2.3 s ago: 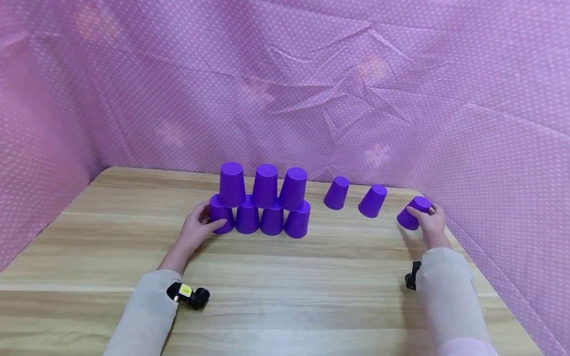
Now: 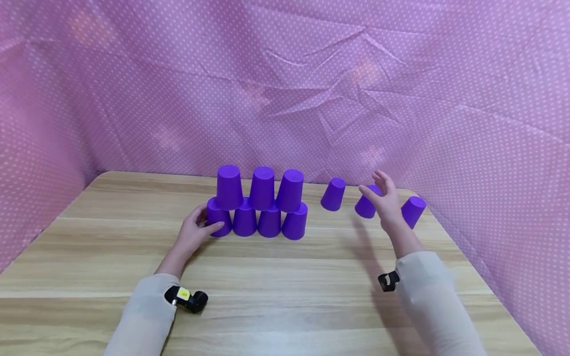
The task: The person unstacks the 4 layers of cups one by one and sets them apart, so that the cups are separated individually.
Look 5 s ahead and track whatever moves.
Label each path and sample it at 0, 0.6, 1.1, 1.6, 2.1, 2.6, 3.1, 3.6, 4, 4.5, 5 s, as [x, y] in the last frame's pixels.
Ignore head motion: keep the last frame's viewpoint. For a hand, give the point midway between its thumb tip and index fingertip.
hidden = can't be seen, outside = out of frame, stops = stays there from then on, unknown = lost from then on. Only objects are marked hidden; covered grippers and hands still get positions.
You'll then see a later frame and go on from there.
purple plastic cup: [289, 191] [289, 191] [289, 191] [289, 191] [291, 191] [291, 191] [292, 191] [313, 192] [328, 197] [348, 205] [364, 214]
right hand: [365, 179] [332, 181] [316, 185] [300, 187] [292, 185] [288, 186] [291, 187] [313, 189] [327, 193] [348, 202] [364, 210]

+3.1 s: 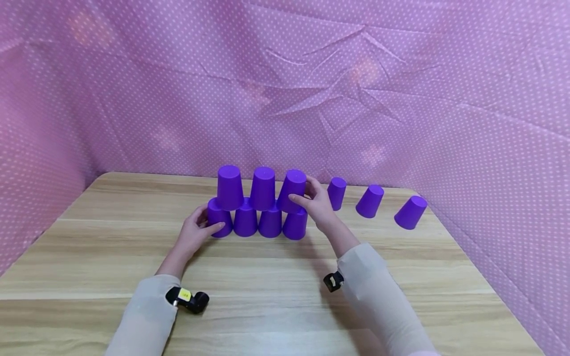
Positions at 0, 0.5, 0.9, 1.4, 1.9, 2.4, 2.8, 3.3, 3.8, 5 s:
purple plastic cup: [292, 191] [313, 192] [328, 196] [348, 205] [365, 214] [382, 220] [397, 220] [419, 220] [436, 223] [452, 228]
right hand: [291, 186] [312, 188] [327, 192] [348, 202] [364, 209] [380, 215] [397, 215] [419, 214] [434, 216] [453, 222]

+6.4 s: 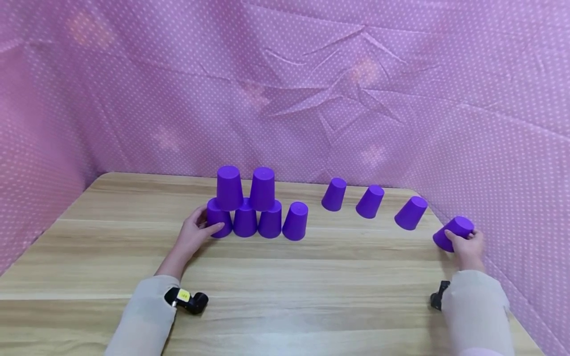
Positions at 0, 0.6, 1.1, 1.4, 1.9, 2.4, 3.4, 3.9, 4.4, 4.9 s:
right hand: [454, 229] [456, 222] [465, 213] [470, 205] [470, 190] [460, 173] [401, 166] [369, 170] [338, 176] [307, 177]

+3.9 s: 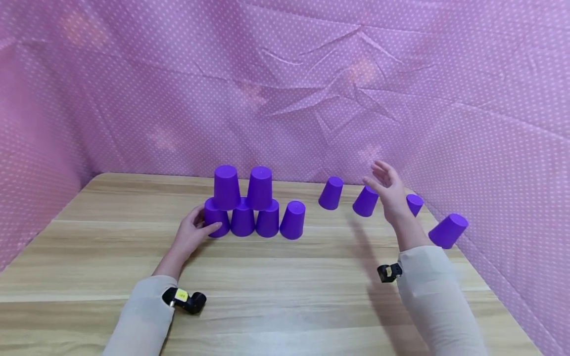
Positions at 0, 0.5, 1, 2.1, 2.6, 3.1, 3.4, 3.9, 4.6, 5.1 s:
purple plastic cup: [259, 188] [259, 188] [259, 188] [259, 188] [260, 189] [260, 189] [260, 188] [276, 181] [321, 178] [356, 188]
right hand: [366, 170] [335, 176] [305, 178] [262, 183] [259, 184] [258, 184] [258, 183] [275, 176] [321, 175] [355, 185]

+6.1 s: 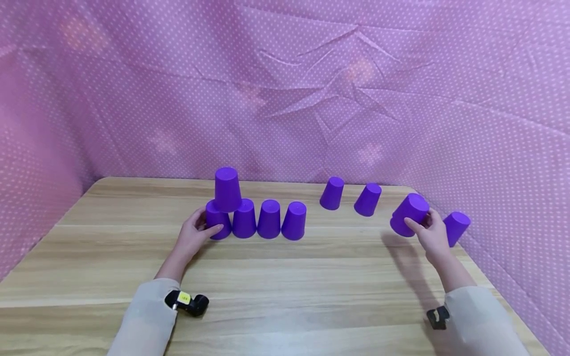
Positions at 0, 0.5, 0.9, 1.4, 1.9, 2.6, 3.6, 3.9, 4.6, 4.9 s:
purple plastic cup: [409, 215] [425, 227] [430, 233] stops
right hand: [409, 211] [426, 221] [432, 227] [434, 230] [434, 231] [433, 231] [438, 211] [438, 193] [391, 163] [365, 157]

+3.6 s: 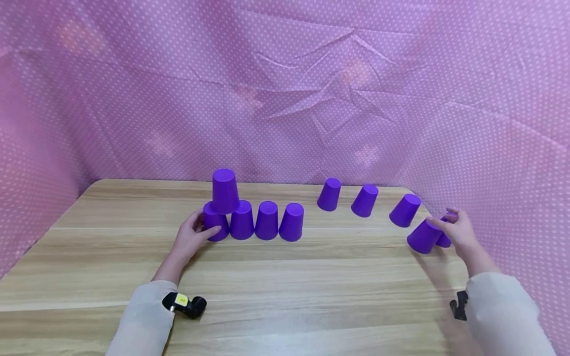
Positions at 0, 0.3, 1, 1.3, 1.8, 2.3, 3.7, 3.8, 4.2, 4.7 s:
right hand: [433, 212] [433, 194] [388, 164] [362, 158] [323, 157] [294, 160] [240, 184] [237, 184] [227, 184] [221, 184]

